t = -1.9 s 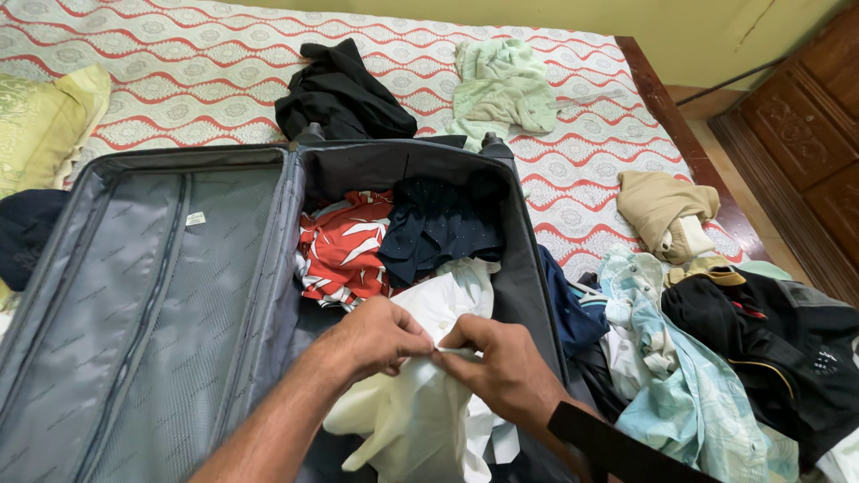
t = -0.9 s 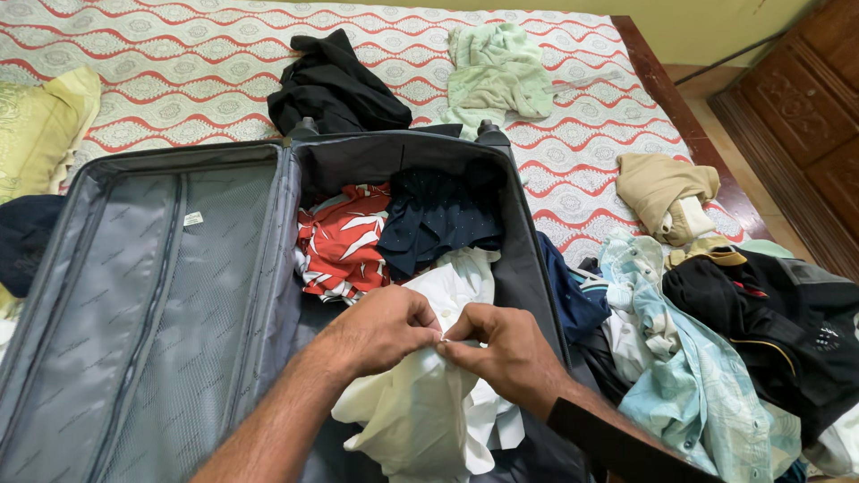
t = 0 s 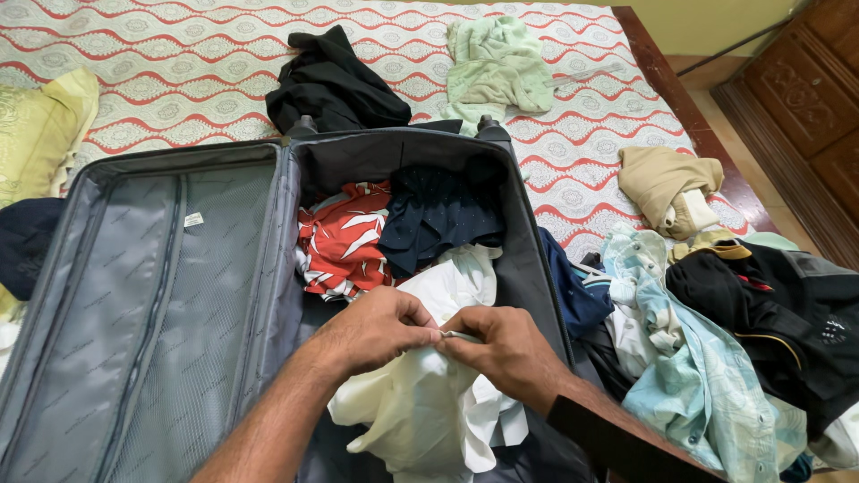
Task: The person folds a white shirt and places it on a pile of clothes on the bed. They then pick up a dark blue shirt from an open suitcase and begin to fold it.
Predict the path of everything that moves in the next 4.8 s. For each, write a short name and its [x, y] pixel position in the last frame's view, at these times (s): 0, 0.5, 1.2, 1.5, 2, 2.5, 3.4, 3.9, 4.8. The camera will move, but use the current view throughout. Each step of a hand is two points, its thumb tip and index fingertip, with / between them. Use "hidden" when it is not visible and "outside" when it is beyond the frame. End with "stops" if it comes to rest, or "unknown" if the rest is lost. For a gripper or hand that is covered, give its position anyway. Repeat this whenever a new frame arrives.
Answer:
left hand: [434, 340]/[428, 341] [431, 375]/[421, 377] [414, 355]/[403, 367] [429, 327]/[419, 345] [436, 329]/[431, 326] [429, 318]/[430, 325] [425, 352]/[418, 347] [417, 325]/[415, 328] [429, 329]/[423, 334]
right hand: [442, 346]/[446, 345] [452, 353]/[453, 352] [475, 320]/[475, 318] [451, 346]/[448, 326] [451, 320]/[449, 322] [440, 338]/[438, 315] [431, 358]/[436, 345] [431, 343]/[428, 327] [438, 340]/[439, 331]

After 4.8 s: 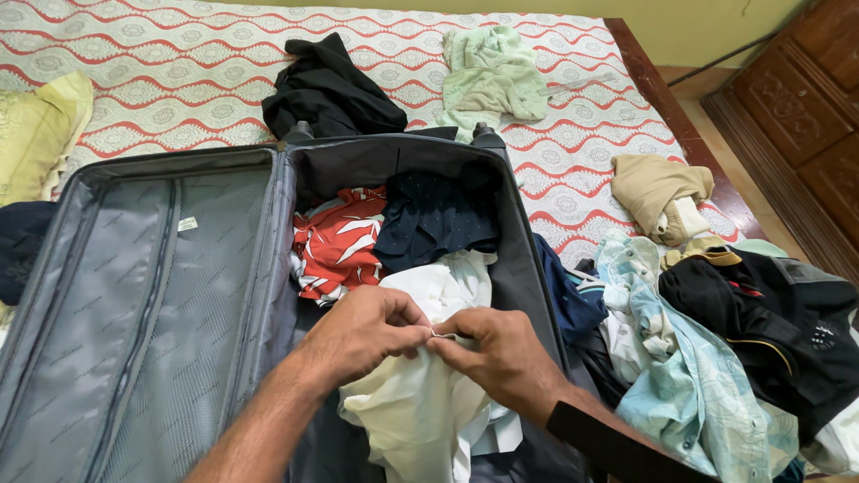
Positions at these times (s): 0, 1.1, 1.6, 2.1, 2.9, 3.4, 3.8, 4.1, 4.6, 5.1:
white shirt: [423, 376] [423, 381] [435, 381] [440, 375] [436, 381] [437, 382] [430, 376] [430, 377] [430, 382] [422, 373]
left hand: [425, 334]/[420, 339] [429, 361]/[425, 358] [434, 367]/[434, 372] [434, 347]/[434, 354] [432, 331]/[436, 336] [425, 334]/[432, 338] [427, 332]/[423, 331] [434, 335]/[424, 335] [423, 365]/[424, 362] [431, 381]/[423, 378]
right hand: [435, 345]/[435, 336] [438, 374]/[437, 359] [449, 377]/[446, 358] [454, 346]/[451, 316] [451, 326]/[448, 336] [444, 327]/[441, 338] [441, 339]/[440, 335] [443, 338]/[445, 331] [434, 374]/[437, 348] [435, 391]/[457, 388]

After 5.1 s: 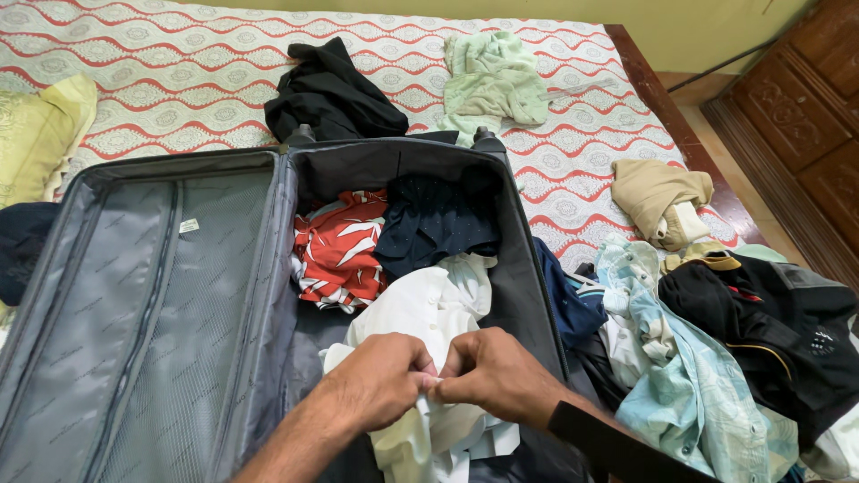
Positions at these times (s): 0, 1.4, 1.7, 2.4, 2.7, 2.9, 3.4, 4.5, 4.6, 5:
white shirt: [423, 376] [418, 383] [415, 403] [423, 413] [418, 410] [397, 402] [431, 395] [479, 300] [472, 299] [442, 345]
left hand: [433, 384]/[424, 381] [442, 371]/[363, 350] [396, 431]/[397, 412] outside [395, 389]/[386, 426] [345, 325]/[340, 334] [380, 295]/[381, 298] [349, 196]/[362, 217] [345, 158]/[359, 174] [485, 174]/[490, 191]
right hand: [437, 393]/[458, 391] outside/[401, 480] [416, 440]/[429, 456] [439, 394]/[438, 403] [425, 385]/[415, 387] [423, 416]/[402, 408] [511, 397]/[497, 392] [610, 141]/[607, 133] [603, 154]/[604, 141] [452, 259]/[455, 173]

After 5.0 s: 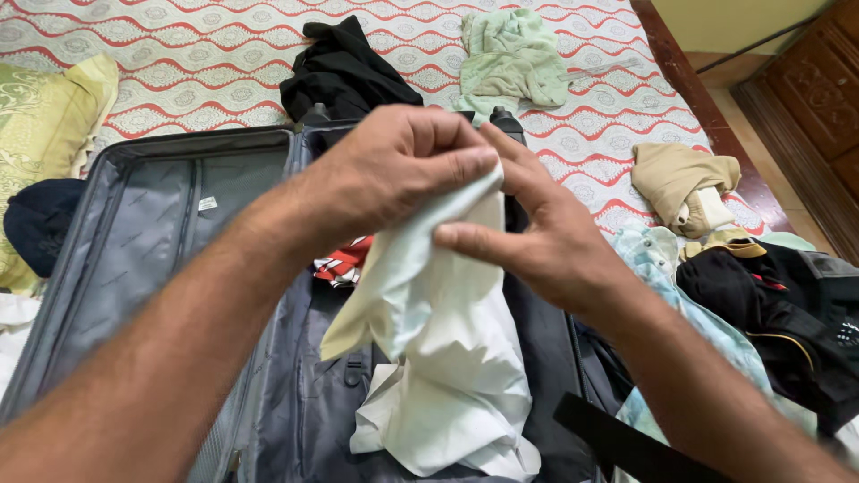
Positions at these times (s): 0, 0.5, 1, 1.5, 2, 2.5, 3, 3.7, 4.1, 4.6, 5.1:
white shirt: [443, 329] [448, 310] [453, 292] [441, 337] [443, 350] [443, 357] [444, 356] [440, 363] [437, 367] [437, 364] [445, 356]
left hand: [489, 158]/[495, 176] [394, 297]/[396, 295] [312, 203]/[321, 196] [361, 177]/[369, 163] [436, 227]/[413, 219] [423, 259]/[420, 250] [430, 257]/[432, 252] [432, 239]/[428, 246] [432, 259]/[427, 258] [436, 272]/[438, 276] [431, 269]/[433, 278]
right hand: [454, 244]/[460, 157] [629, 165]/[621, 162] [627, 190]/[622, 188] [419, 292]/[429, 194] [450, 235]/[443, 219] [438, 277]/[439, 253] [439, 278]/[442, 261] [443, 258]/[438, 252] [444, 281]/[444, 270] [445, 281]/[456, 276] [457, 270]/[445, 276]

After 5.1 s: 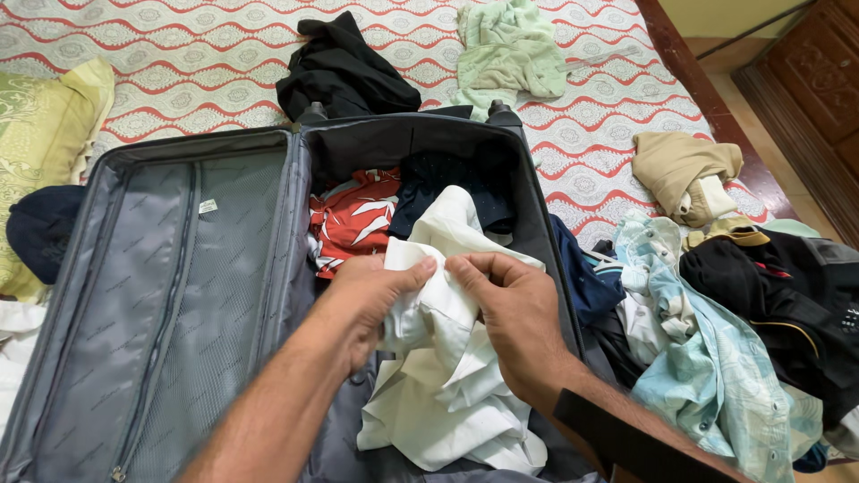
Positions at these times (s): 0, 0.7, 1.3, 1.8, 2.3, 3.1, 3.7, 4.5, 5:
white shirt: [450, 349] [445, 346] [442, 351] [450, 342] [454, 349] [451, 347] [445, 353] [388, 363] [412, 363]
left hand: [433, 262]/[436, 271] [397, 285]/[382, 301] [360, 234]/[380, 253] [325, 272]/[337, 269] [424, 329]/[424, 303] [407, 332]/[400, 327] [396, 309]/[392, 305] [325, 287]/[360, 284] [350, 278]/[329, 298]
right hand: [460, 262]/[448, 269] [472, 285]/[470, 287] [414, 305]/[404, 260] [473, 251]/[471, 249] [428, 279]/[423, 272] [496, 279]/[497, 275] [401, 371]/[372, 356] [480, 409]/[467, 403] [446, 300]/[436, 301]

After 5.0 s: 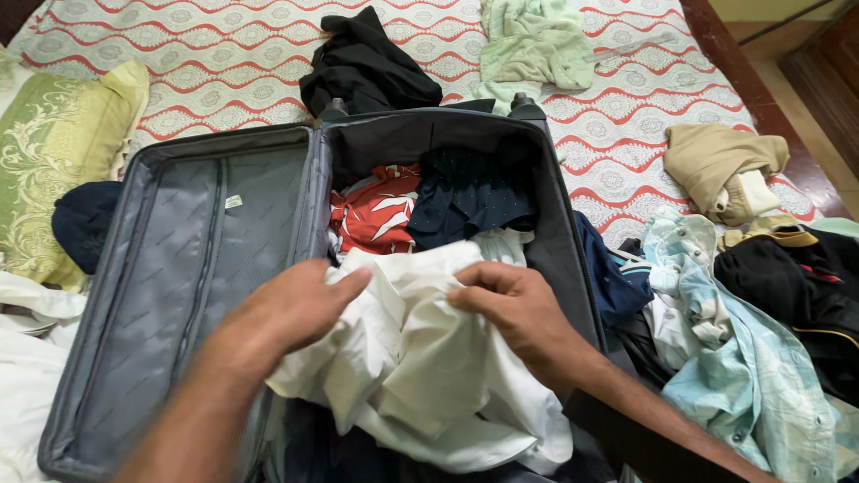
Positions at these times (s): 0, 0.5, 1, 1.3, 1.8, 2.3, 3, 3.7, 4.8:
white shirt: [423, 362] [429, 370] [414, 338] [405, 344] [408, 377] [425, 337] [417, 368] [386, 359] [369, 352]
left hand: [362, 275]/[343, 294] [392, 288]/[393, 296] [376, 283]/[389, 289] [345, 259]/[361, 266] [390, 303]/[402, 309] [430, 243]/[455, 251] [414, 326]/[412, 300] [358, 272]/[387, 263] [483, 405]/[482, 269]
right hand: [457, 300]/[448, 300] [397, 363]/[378, 344] [475, 283]/[484, 233] [449, 276]/[430, 277] [423, 368]/[401, 362] [431, 352]/[414, 317] [418, 295]/[437, 304] [431, 396]/[426, 363] [463, 331]/[453, 328]

